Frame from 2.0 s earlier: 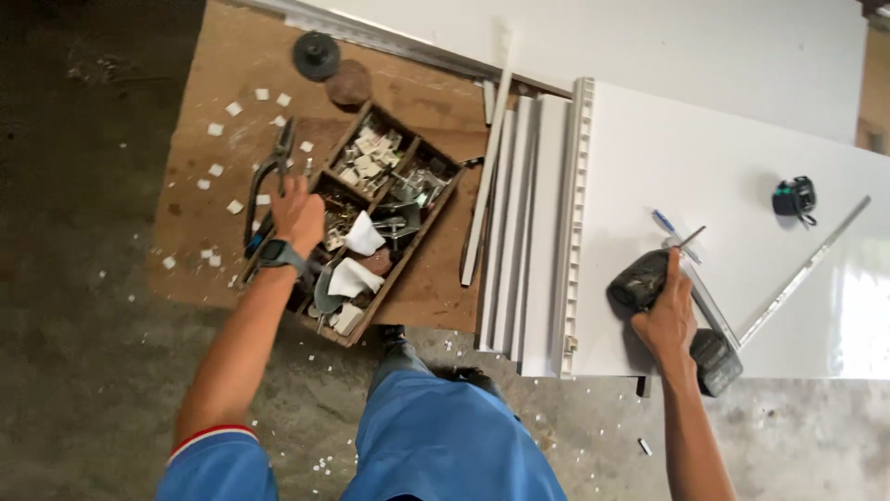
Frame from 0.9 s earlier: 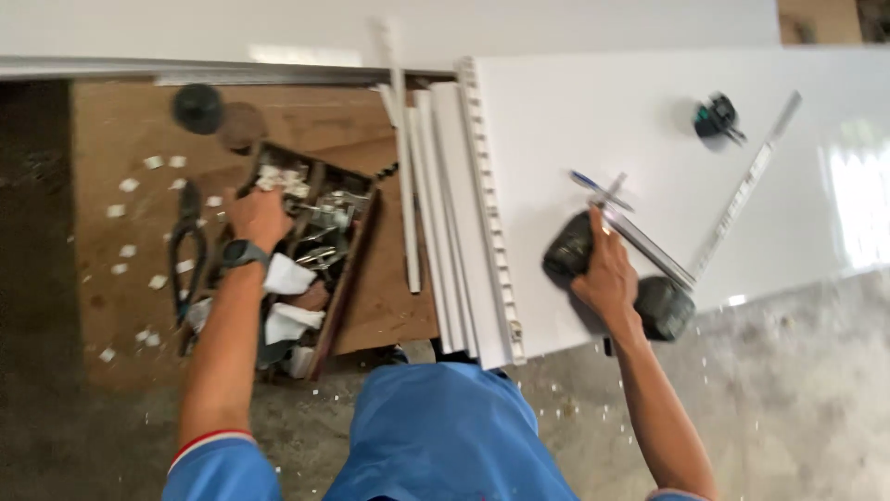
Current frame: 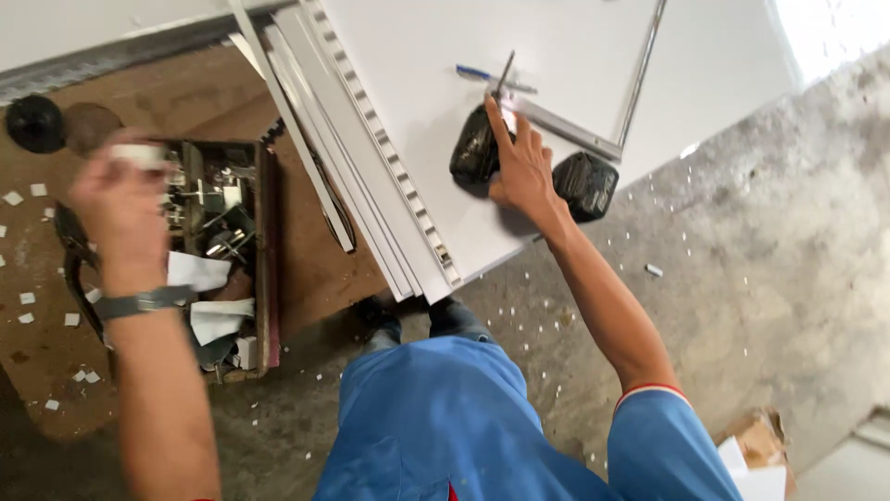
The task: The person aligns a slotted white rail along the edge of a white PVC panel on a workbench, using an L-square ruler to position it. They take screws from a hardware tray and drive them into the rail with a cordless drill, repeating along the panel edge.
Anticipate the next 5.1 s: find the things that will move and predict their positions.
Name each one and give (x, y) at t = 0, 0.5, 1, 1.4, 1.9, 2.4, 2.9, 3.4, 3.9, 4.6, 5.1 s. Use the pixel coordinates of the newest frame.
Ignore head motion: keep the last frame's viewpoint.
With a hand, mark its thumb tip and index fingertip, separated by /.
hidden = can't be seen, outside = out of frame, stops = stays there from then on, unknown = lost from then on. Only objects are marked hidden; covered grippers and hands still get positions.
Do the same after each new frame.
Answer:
black cordless drill: (523, 163) (521, 181) stops
slotted white rail: (380, 136) (380, 136) (376, 155) (387, 153) (393, 147) (392, 129) (407, 166) (410, 175) stops
small white plastic connector block: (138, 156) (383, 183) (462, 208) (485, 210) (494, 202) (489, 138) (371, 8) (345, 11) (343, 13) (339, 18) (336, 22)
left hand: (129, 152)/(136, 133) (400, 185)/(374, 142) (470, 301)/(436, 235) (472, 291)/(444, 234) (464, 282)/(443, 243) (465, 281)/(433, 214) (401, 92)/(339, 61) (382, 84)/(341, 57) (383, 87)/(341, 58) (382, 86)/(343, 62) (380, 85)/(337, 58)
right hand: (505, 184)/(487, 100) (405, 198)/(377, 166) (452, 217)/(447, 199) (467, 213)/(466, 199) (471, 205)/(469, 187) (476, 137)/(465, 123) outside/(369, 1) (345, 5)/(346, 8) (343, 2)/(347, 2) (337, 23)/(335, 17) (350, 10)/(345, 3)

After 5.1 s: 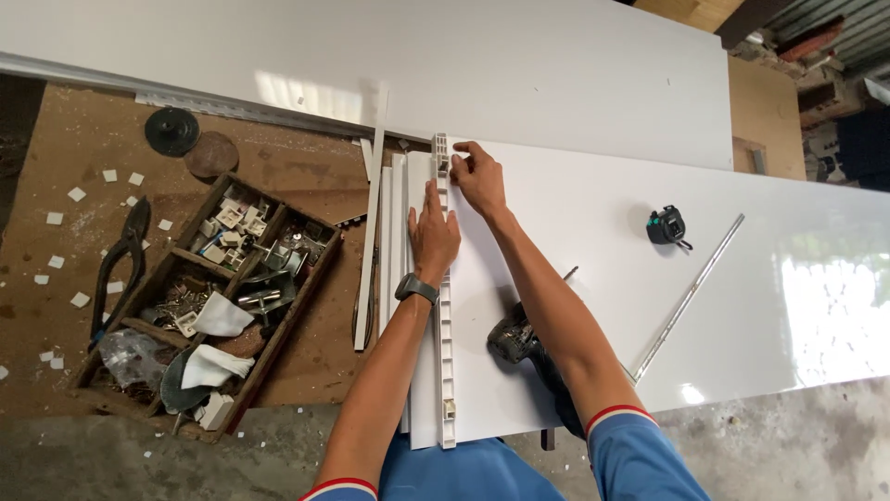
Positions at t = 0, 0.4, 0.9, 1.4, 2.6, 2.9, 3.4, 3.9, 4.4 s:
black cordless drill: (534, 354) (534, 354) (534, 354) (534, 354) (534, 354) (534, 354) (566, 370) (556, 365) (549, 371)
left hand: (452, 214)/(428, 180) (452, 214)/(428, 180) (454, 214)/(428, 178) (448, 200)/(429, 166) (447, 197)/(433, 164) (449, 193)/(423, 160) (192, 262)/(198, 263) (188, 279)/(188, 283) (199, 287)/(197, 293)
right hand: (456, 156)/(454, 148) (450, 164)/(449, 158) (449, 160)/(449, 158) (448, 160)/(451, 158) (482, 192)/(489, 172) (545, 369)/(560, 308) (543, 372)/(565, 311) (538, 370)/(561, 303) (533, 373)/(552, 307)

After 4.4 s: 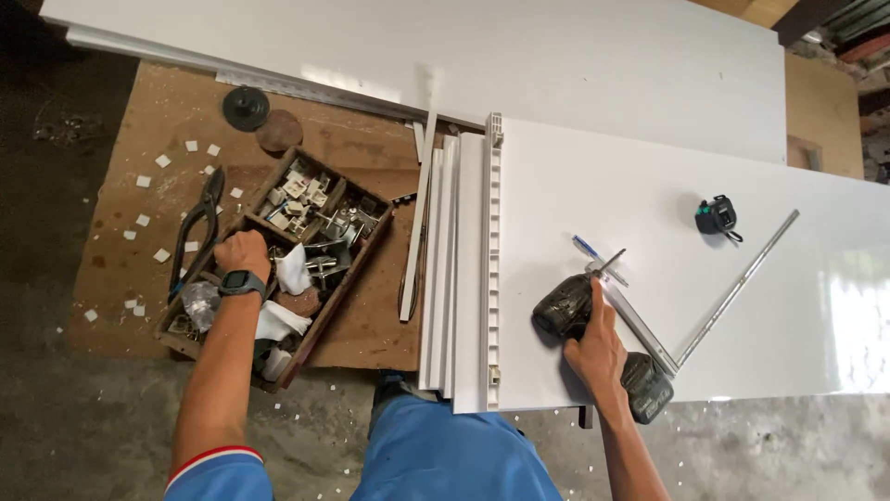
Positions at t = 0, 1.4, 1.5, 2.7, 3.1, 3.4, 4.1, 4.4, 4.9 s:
black cordless drill: (595, 341) (622, 349) (622, 347) (623, 328) (588, 191) (564, 182) (544, 309) (552, 331) (565, 317)
small metal screw: hidden hidden hidden hidden hidden hidden hidden (524, 244) (569, 261)
left hand: (254, 256)/(252, 262) (263, 263)/(266, 256) (264, 264)/(276, 245) (268, 256)/(270, 241) (249, 241)/(251, 242) (248, 238)/(244, 237) (375, 194)/(381, 194) (519, 224)/(528, 224) (568, 251)/(564, 257)
right hand: (578, 344)/(601, 278) (587, 352)/(612, 285) (588, 350)/(613, 283) (593, 336)/(614, 271) (564, 181)/(564, 178) (567, 168)/(563, 152) (580, 327)/(597, 247) (622, 366)/(629, 286) (648, 352)/(653, 282)

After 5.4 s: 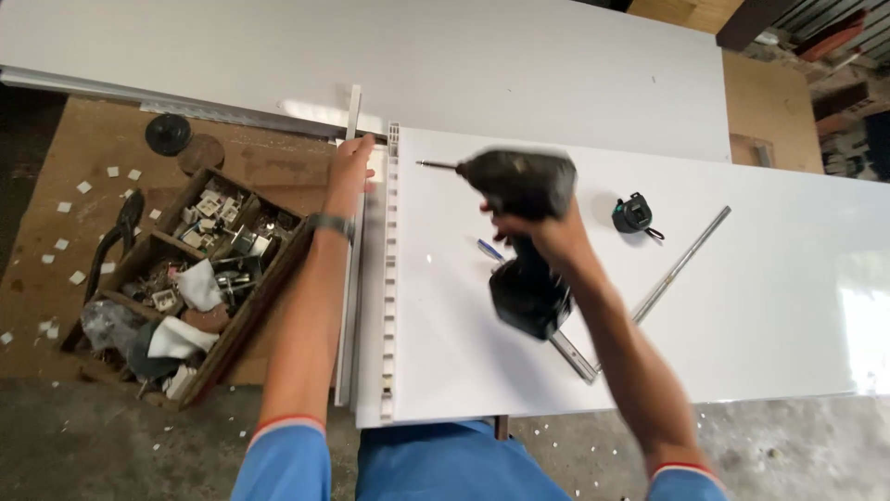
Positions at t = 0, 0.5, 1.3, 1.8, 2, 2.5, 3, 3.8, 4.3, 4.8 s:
black cordless drill: (526, 230) (465, 160) (442, 157) (440, 153) (444, 153) (436, 158) stops
slotted white rail: (391, 273) (378, 260) (379, 261) (388, 266) (388, 263) (395, 275) (388, 274) (393, 277) stops
small metal screw: (421, 163) (394, 152) hidden hidden hidden hidden hidden hidden hidden hidden
left hand: (364, 132)/(362, 133) (410, 151)/(396, 155) (401, 154)/(395, 159) (405, 159)/(397, 167) (403, 156)/(396, 164) (398, 158)/(391, 173) (397, 165)/(389, 173) (397, 171)/(387, 178) stops
right hand: (498, 223)/(493, 189) (433, 144)/(439, 140) (418, 147)/(422, 135) (420, 148)/(419, 134) (423, 149)/(424, 137) (419, 156)/(410, 136) (414, 155)/(405, 138) stops

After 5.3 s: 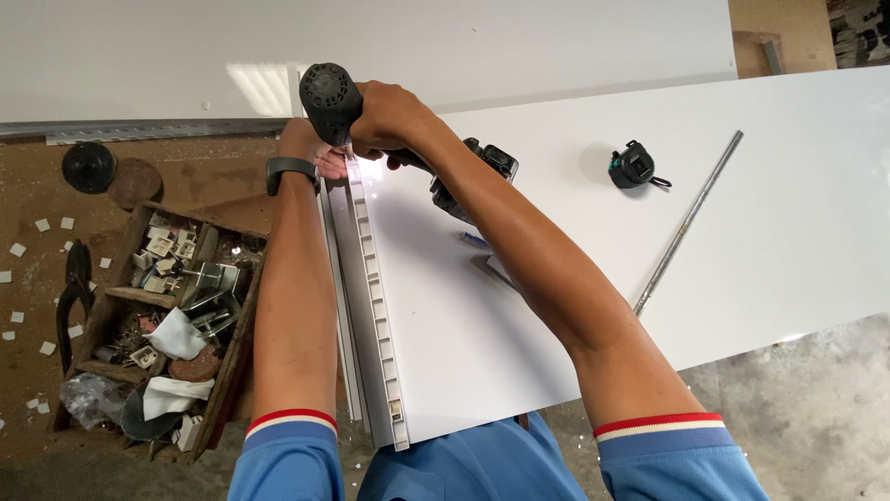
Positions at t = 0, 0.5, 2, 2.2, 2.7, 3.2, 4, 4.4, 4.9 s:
black cordless drill: (392, 142) (392, 147) (413, 142) (408, 145) (409, 146) (404, 140) (405, 150) (406, 146) (413, 145)
slotted white rail: (375, 289) (379, 293) (389, 285) (390, 280) (395, 283) (392, 276) (388, 275) (388, 274) (401, 274)
left hand: (353, 152)/(344, 159) (342, 124)/(347, 146) (375, 236)/(359, 217) (377, 231)/(363, 215) (378, 234)/(356, 206) (363, 226)/(346, 202) (378, 182)/(333, 143) (374, 165)/(333, 136) (365, 136)/(360, 130)
right hand: (379, 153)/(355, 125) (377, 157)/(351, 127) (382, 159)/(382, 139) (374, 155)/(374, 139) (376, 154)/(372, 139) (373, 154)/(370, 135) (372, 164)/(371, 143) (373, 162)/(372, 138) (385, 159)/(382, 141)

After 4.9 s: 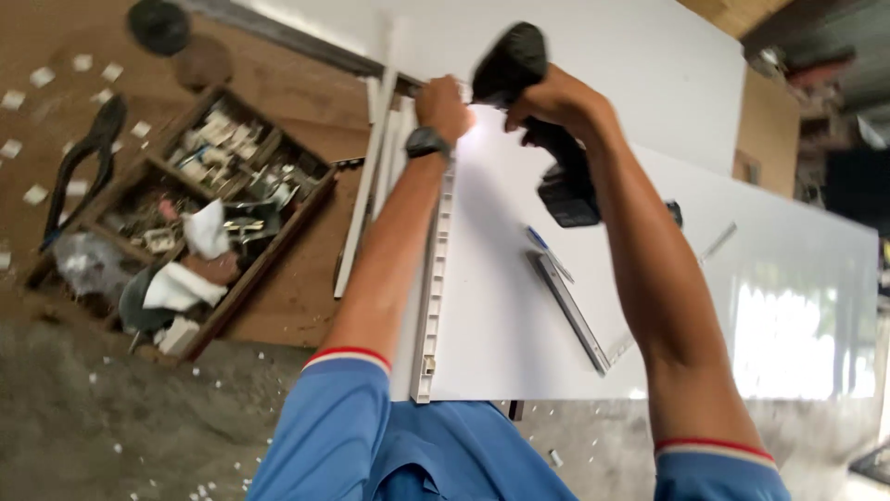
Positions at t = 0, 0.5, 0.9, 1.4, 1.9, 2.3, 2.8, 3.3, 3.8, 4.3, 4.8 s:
black cordless drill: (542, 125) (537, 121) (533, 116) (563, 109) (624, 249) (624, 270) (629, 269) (617, 277) (610, 271) (620, 272) (627, 271)
slotted white rail: (439, 248) (439, 247) (434, 243) (432, 242) (433, 239) (419, 234) (431, 221) (437, 219) (309, 198) (325, 190) (318, 238)
left hand: (458, 110)/(455, 103) (462, 150)/(443, 133) (451, 244)/(427, 196) (449, 241)/(426, 198) (449, 238)/(422, 204) (443, 228)/(415, 193) (230, 199)/(231, 191) (441, 283)/(423, 249) (309, 311)/(293, 288) (310, 273)/(295, 245) (255, 261)/(255, 253)
right hand: (514, 128)/(512, 113) (506, 125)/(505, 107) (504, 119)/(503, 106) (539, 116)/(530, 103) (597, 238)/(631, 170) (594, 266)/(626, 203) (604, 267)/(626, 203) (590, 275)/(622, 215) (586, 264)/(613, 209) (589, 263)/(618, 206) (602, 262)/(625, 205)

